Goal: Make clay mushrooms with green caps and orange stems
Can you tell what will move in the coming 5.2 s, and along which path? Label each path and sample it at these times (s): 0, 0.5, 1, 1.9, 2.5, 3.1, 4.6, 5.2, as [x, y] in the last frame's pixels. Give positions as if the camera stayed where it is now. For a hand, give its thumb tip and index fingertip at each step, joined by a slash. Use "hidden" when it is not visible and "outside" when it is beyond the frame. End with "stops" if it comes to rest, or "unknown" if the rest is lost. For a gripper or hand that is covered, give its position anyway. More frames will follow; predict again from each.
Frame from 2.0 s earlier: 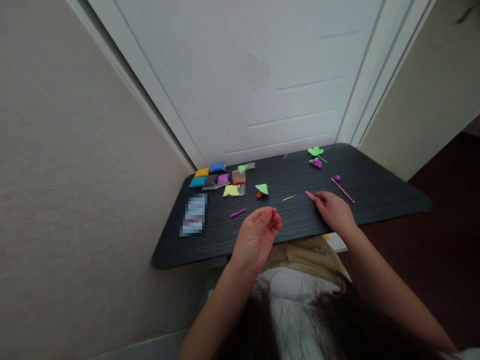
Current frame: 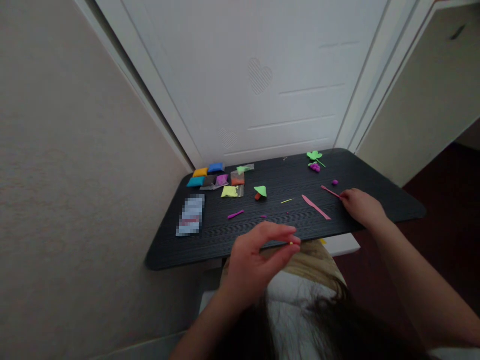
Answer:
thin pink ball-tipped sculpting tool: [336, 194] [363, 183] [384, 281] [357, 252] [292, 231] [286, 230] [295, 227] [298, 223]
tiny yellow clay piece: [291, 243] [283, 239] [289, 256] [276, 230] hidden hidden hidden hidden
left hand: [293, 250]/[294, 230] [284, 245]/[282, 216] [289, 273]/[264, 223] [276, 237]/[271, 211] [272, 224]/[273, 216] [282, 236]/[290, 231] [270, 221]/[271, 217] [281, 214]/[281, 210]
right hand: [342, 198]/[341, 201] [354, 199]/[357, 192] [364, 302]/[401, 290] [317, 252]/[322, 239] [334, 249]/[306, 230] [292, 238]/[285, 230] [315, 238]/[306, 224] [317, 248]/[318, 223]

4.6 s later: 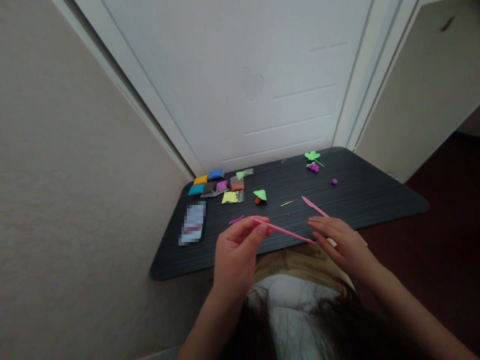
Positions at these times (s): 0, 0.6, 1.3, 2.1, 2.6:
thin pink ball-tipped sculpting tool: [286, 232] [294, 226] [298, 190] [323, 209] [314, 210]
left hand: [265, 226]/[267, 221] [277, 217]/[278, 214] [250, 206]/[251, 199] [249, 212]/[250, 205] [251, 214]/[251, 205]
right hand: [315, 239]/[306, 226] [318, 249]/[317, 223] [312, 194]/[300, 195] [329, 192]/[322, 207] [312, 199]/[303, 195]

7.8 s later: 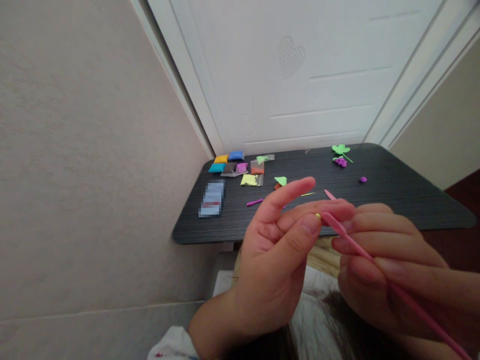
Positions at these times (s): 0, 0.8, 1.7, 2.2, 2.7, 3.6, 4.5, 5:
thin pink ball-tipped sculpting tool: [390, 282] [371, 275] [344, 257] [354, 260] [377, 218] [352, 198] [359, 188] [359, 188]
tiny yellow clay piece: [317, 215] [314, 212] [310, 206] [313, 209] [303, 204] [296, 193] [328, 213] [330, 215]
left hand: [317, 218]/[312, 180] [314, 215]/[311, 183] [308, 209]/[306, 184] [314, 211]/[306, 182] [299, 204]/[299, 181] [295, 197]/[291, 180] [329, 215]/[319, 186] [328, 215]/[322, 190]
right hand: [349, 258]/[370, 287] [321, 255]/[348, 268] [315, 240]/[332, 259] [319, 240]/[336, 259] [350, 204]/[355, 200] [358, 200]/[343, 194] [340, 227]/[330, 216] [336, 224]/[329, 215]

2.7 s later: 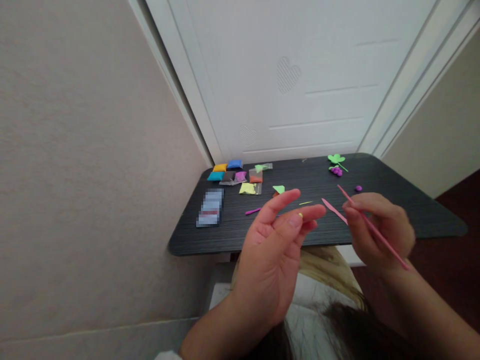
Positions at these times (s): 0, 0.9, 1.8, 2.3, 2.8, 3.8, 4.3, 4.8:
thin pink ball-tipped sculpting tool: [372, 227] [348, 205] [354, 198] stops
tiny yellow clay piece: [301, 215] [294, 203] [325, 223] [327, 224] [330, 229] [319, 217] [316, 215] [316, 211]
left hand: [298, 215]/[297, 192] [293, 207]/[289, 190] [326, 225]/[316, 197] [325, 225]/[319, 200] [326, 229]/[319, 203] [305, 215]/[305, 212] [306, 212]/[308, 213] [310, 213]/[310, 210]
right hand: [346, 214]/[350, 209] [354, 208]/[339, 202] [337, 237]/[328, 226] [334, 233]/[327, 225] [335, 235]/[330, 228] [318, 216]/[313, 214] [325, 215]/[320, 211] [320, 216]/[313, 215]

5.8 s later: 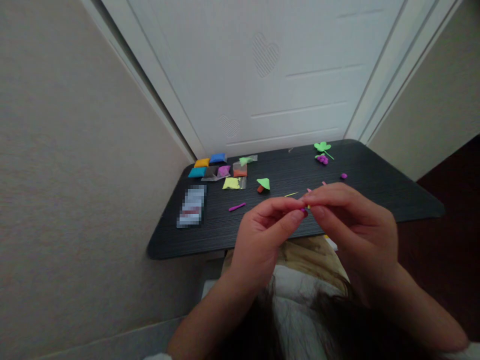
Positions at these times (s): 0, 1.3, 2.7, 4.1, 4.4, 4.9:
pink plastic clay knife: [312, 191] [312, 191] [319, 201] [331, 179] [289, 215] [283, 221]
tiny yellow clay piece: [308, 207] hidden [292, 204] stops
tiny purple clay piece: [304, 211] hidden [275, 213] stops
left hand: [303, 215]/[302, 205] [274, 209]/[275, 207] [273, 217]/[275, 215] [273, 218]/[274, 218] stops
right hand: [315, 213]/[307, 205] [293, 203]/[289, 203] [324, 203]/[325, 203] [331, 181]/[330, 178] [293, 218]/[289, 210] [286, 224]/[282, 219]

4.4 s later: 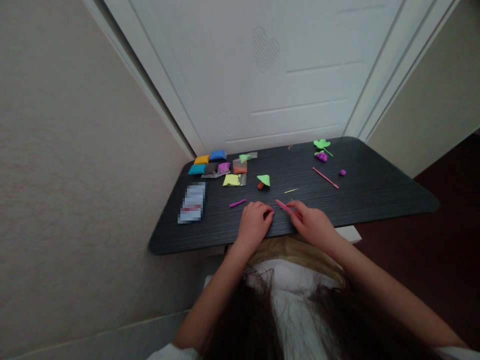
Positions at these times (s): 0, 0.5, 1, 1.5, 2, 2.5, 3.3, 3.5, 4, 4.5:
pink plastic clay knife: [289, 210] [283, 216] [283, 217] [288, 214] [317, 188] [317, 189] [318, 194] stops
tiny purple clay piece: [274, 210] [274, 210] [274, 211] hidden hidden hidden hidden [289, 200] [295, 215] [293, 217]
left hand: [273, 213]/[274, 213] [272, 213]/[273, 214] [272, 213]/[273, 214] [266, 210]/[268, 211] [275, 209]/[277, 209] [282, 207]/[283, 208] [285, 207]/[286, 208] [286, 201]/[285, 199] [295, 227]/[299, 208] [292, 226]/[303, 203]
right hand: [293, 213]/[289, 205] [286, 220]/[283, 214] [283, 222]/[282, 222] [293, 219]/[284, 212] [318, 190]/[315, 187] [319, 190]/[315, 187] [319, 193]/[317, 192] stops

